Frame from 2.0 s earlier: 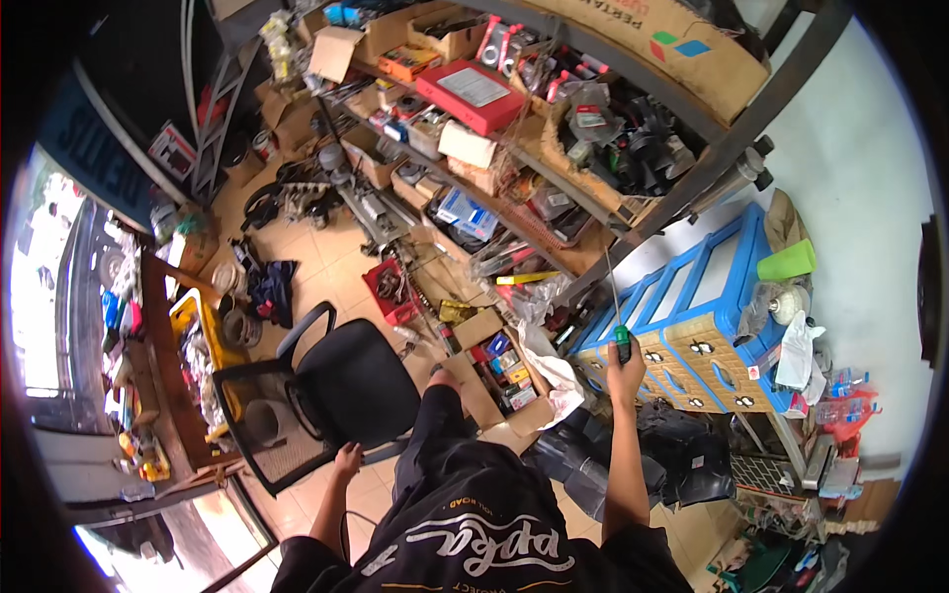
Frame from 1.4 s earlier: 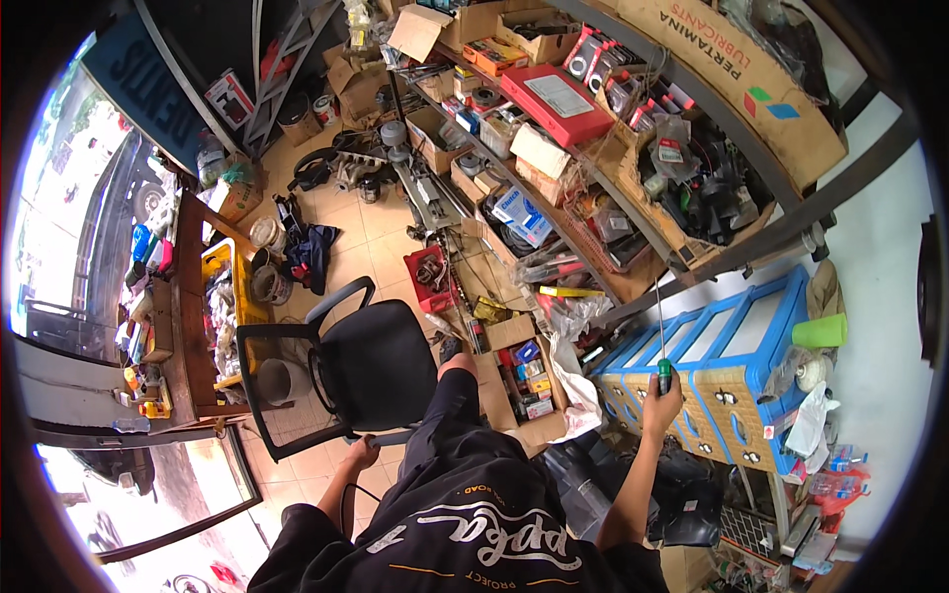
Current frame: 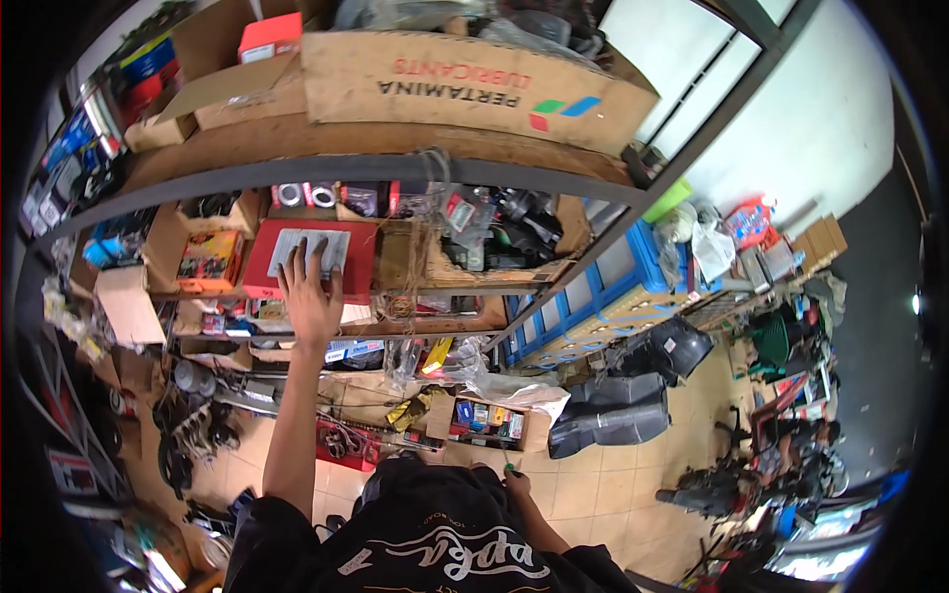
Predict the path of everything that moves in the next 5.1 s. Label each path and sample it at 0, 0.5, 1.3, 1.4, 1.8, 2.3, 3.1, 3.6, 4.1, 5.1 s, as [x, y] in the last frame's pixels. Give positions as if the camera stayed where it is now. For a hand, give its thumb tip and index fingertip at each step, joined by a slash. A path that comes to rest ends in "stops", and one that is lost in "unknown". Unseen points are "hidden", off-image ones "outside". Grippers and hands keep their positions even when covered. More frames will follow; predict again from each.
long screwdriver with green and black handle: [509, 467] [520, 511] [539, 504] [541, 519] [553, 524] [598, 438] [607, 448] [585, 450] [581, 443] [497, 431]
round black vehicle horn: [507, 203] [507, 203] [513, 194] [511, 193] [495, 201] [520, 302] [540, 329] [502, 342] [498, 334] [373, 366]
left hand: [335, 274]/[322, 248] [331, 267]/[325, 251] [520, 205]/[501, 180] [520, 204]/[503, 180] [494, 197]/[484, 194] [500, 287]/[543, 283] [529, 292]/[575, 306] [486, 316]/[532, 319] [474, 312]/[516, 309] [346, 345]/[377, 336]
right hand: [504, 467]/[508, 475] [515, 502]/[517, 514] [534, 503]/[536, 510] [536, 516]/[536, 526] [551, 522]/[544, 532] [598, 448]/[590, 453] [638, 472]/[606, 463] [611, 469]/[587, 465] [602, 459]/[582, 455] [522, 443]/[513, 443]

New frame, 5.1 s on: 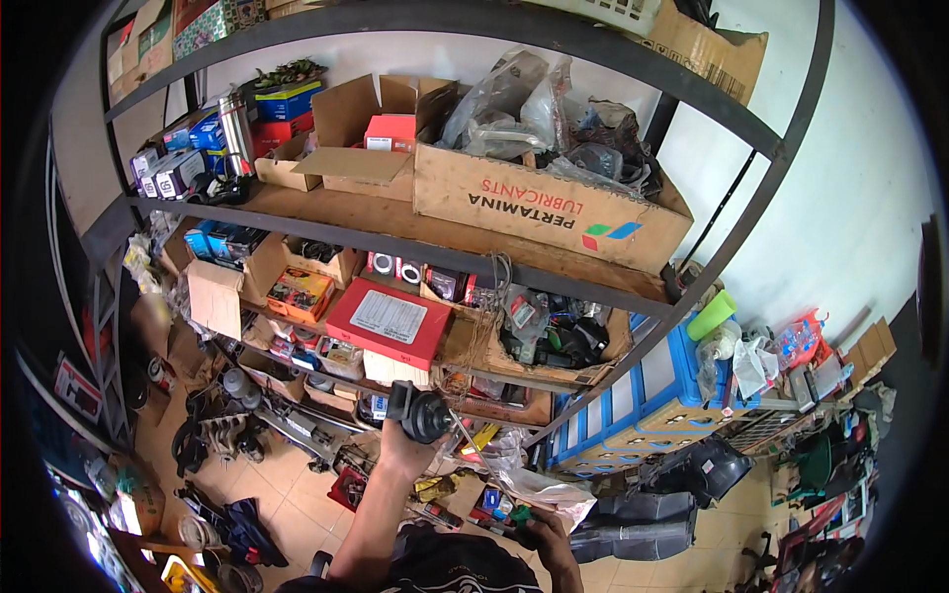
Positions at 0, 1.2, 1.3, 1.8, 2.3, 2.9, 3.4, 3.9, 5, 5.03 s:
long screwdriver with green and black handle: [512, 503] [502, 496] [495, 491] [540, 473] [530, 487] [529, 508] [556, 530] outside outside outside
round black vehicle horn: [421, 414] [412, 394] [408, 395] [450, 430] [496, 464] [503, 487] [540, 373] [596, 316] [585, 310] [585, 310]
left hand: [404, 391]/[431, 391] [379, 388]/[401, 380] [376, 388]/[401, 381] [423, 409]/[451, 415] [482, 443]/[497, 447] [504, 509]/[513, 477] [554, 411]/[551, 362] [611, 337]/[603, 293] [538, 274]/[535, 261] [541, 282]/[541, 267]
right hand: [531, 519]/[523, 517] [516, 509]/[501, 503] [510, 506]/[501, 502] [531, 497]/[529, 488] [501, 498]/[522, 474] [513, 510]/[512, 520] [553, 533]/[545, 535] outside outside outside

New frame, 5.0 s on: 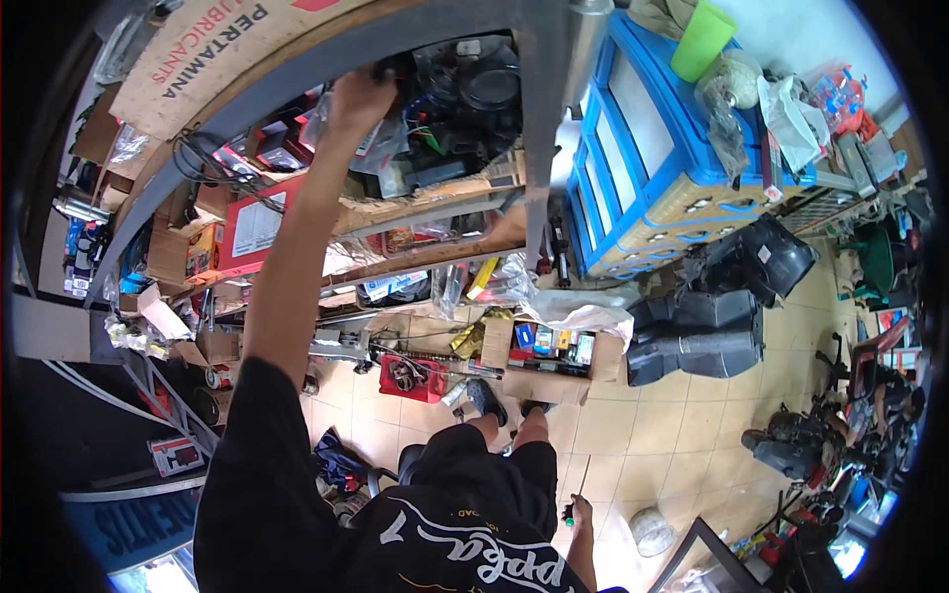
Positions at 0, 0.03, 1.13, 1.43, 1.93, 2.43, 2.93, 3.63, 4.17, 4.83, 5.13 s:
long screwdriver with green and black handle: [577, 501] [575, 501] [545, 505] [541, 502] [545, 493] [541, 483] [538, 483] [544, 481] [546, 477] [548, 474] [550, 466]
black office chair: [411, 463] [411, 463] [466, 490] [469, 477] [464, 480] [456, 485] [459, 485] [458, 483] [451, 487] stops
left hand: [393, 74]/[387, 62] [391, 82]/[386, 65] [396, 501]/[381, 491] [390, 480]/[377, 470] [376, 473]/[370, 469] [375, 466]/[370, 463] [372, 466]/[367, 465] [380, 460]/[376, 456] [380, 461]/[373, 459] [379, 466]/[372, 464] [365, 470]/[365, 467]
right hand: [574, 495]/[572, 500] [572, 496]/[570, 500] [525, 511]/[538, 513] [529, 498]/[540, 507] [537, 490]/[542, 499] [536, 485]/[541, 491] [535, 485]/[539, 490] [539, 482]/[543, 486] [539, 478]/[546, 481] [540, 475]/[546, 475] [540, 468]/[548, 469]

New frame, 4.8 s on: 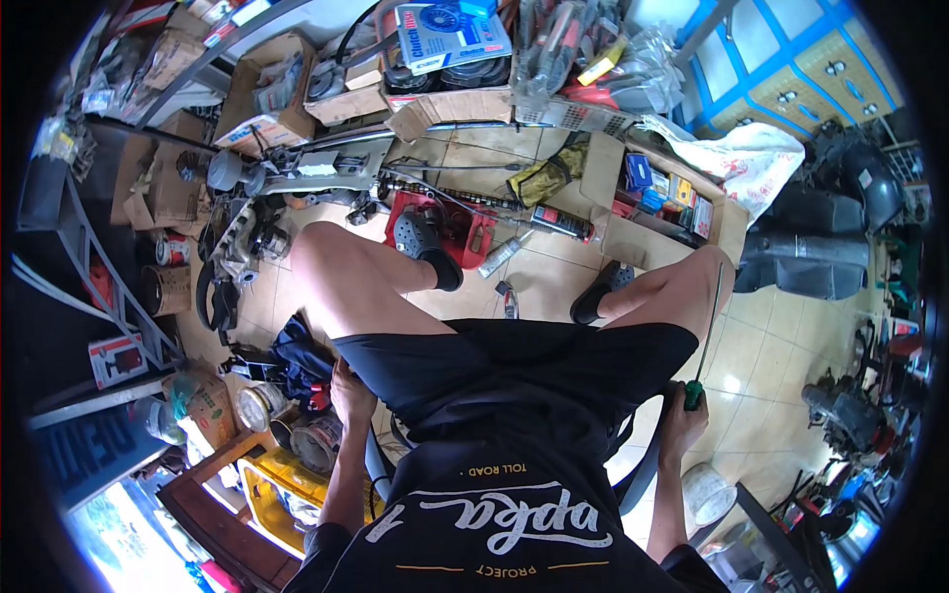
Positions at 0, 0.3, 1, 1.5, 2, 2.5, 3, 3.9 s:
long screwdriver with green and black handle: [695, 382] [700, 369] [443, 301] [418, 344] [424, 326] [427, 285] [377, 198] [385, 159]
black office chair: [501, 423] [519, 420] [499, 365] stops
left hand: [371, 364]/[358, 359] [344, 372]/[343, 366] [329, 411]/[327, 396] [331, 422]/[333, 409] [334, 422]/[334, 411] [338, 438]/[335, 430] [256, 354]/[247, 347] [288, 151]/[285, 157]
right hand: [686, 385]/[688, 386] [688, 371]/[690, 376] [433, 315]/[440, 322] [416, 359]/[429, 366] [426, 344]/[435, 350] [428, 301]/[436, 307] [375, 208]/[383, 217] [383, 163]/[401, 156]

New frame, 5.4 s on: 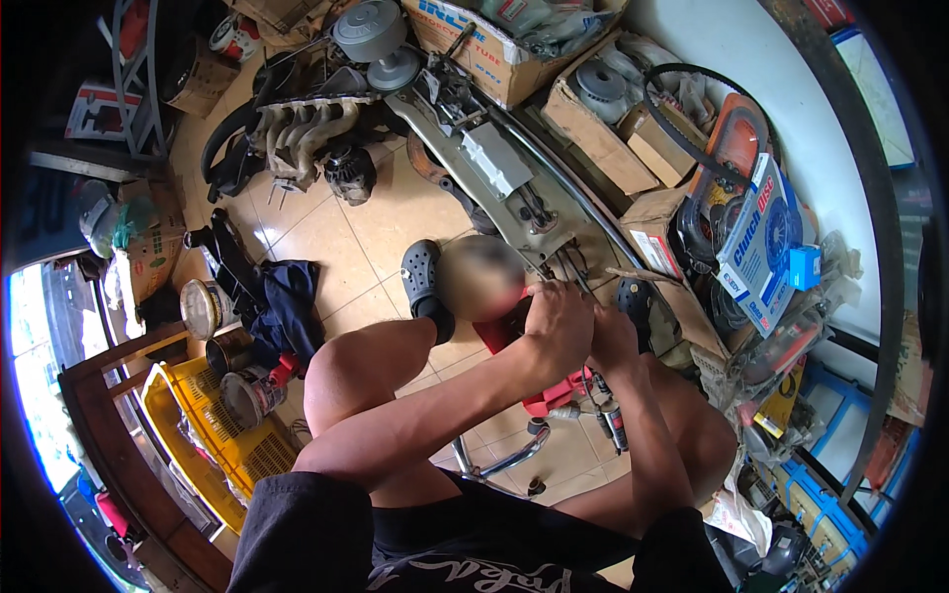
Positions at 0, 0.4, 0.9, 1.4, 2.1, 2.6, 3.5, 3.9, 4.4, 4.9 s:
long screwdriver with green and black handle: [587, 291] [585, 287] [582, 282] [587, 281] hidden hidden hidden hidden [585, 287] [654, 262]
left hand: [575, 326]/[578, 300] [569, 318]/[573, 286] [570, 327]/[574, 292] [568, 323]/[565, 289] [575, 316]/[569, 282] [578, 314]/[573, 283] [579, 312]/[573, 281] [578, 310]/[573, 282] [569, 308]/[566, 290] [556, 309]/[563, 283]
right hand: [575, 325]/[585, 309] [568, 323]/[582, 307] [586, 313]/[593, 303] [581, 313]/[589, 299] [568, 324]/[572, 312] [579, 307]/[570, 300] [579, 305]/[570, 297] [575, 311]/[567, 298] [564, 326]/[577, 314] [656, 288]/[677, 267]

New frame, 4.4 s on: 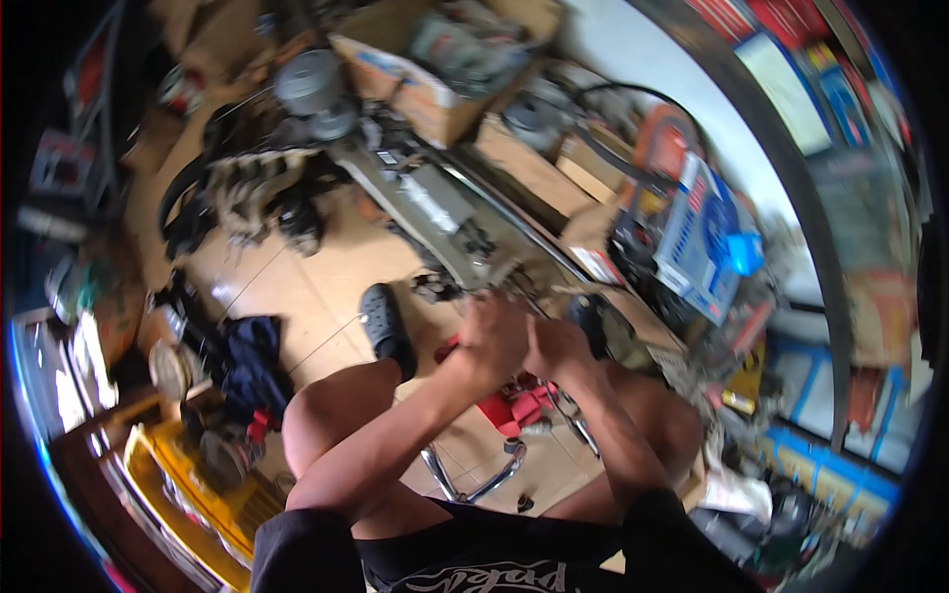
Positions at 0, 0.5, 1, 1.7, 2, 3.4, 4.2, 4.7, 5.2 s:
long screwdriver with green and black handle: [534, 308] [594, 277] [603, 290] [617, 350] [621, 360] [594, 392] [623, 390] [621, 389] [634, 339]
metal piston: hidden [493, 367] [493, 367] [493, 367] [493, 367] [493, 367] [496, 366] [495, 368] [516, 320]
left hand: [521, 331]/[516, 315] [509, 333]/[512, 309] [520, 329]/[524, 305] [520, 333]/[522, 311] [527, 341]/[526, 321] [525, 335]/[521, 313] [500, 382]/[472, 356] [497, 382]/[474, 363] [476, 288]/[503, 278]
right hand: [519, 347]/[530, 334] [600, 300]/[617, 277] [612, 314]/[624, 301] [630, 366]/[633, 351] [636, 372]/[639, 355] [599, 404]/[613, 397] [637, 402]/[650, 390] [633, 402]/[646, 389] [647, 365]/[642, 346]

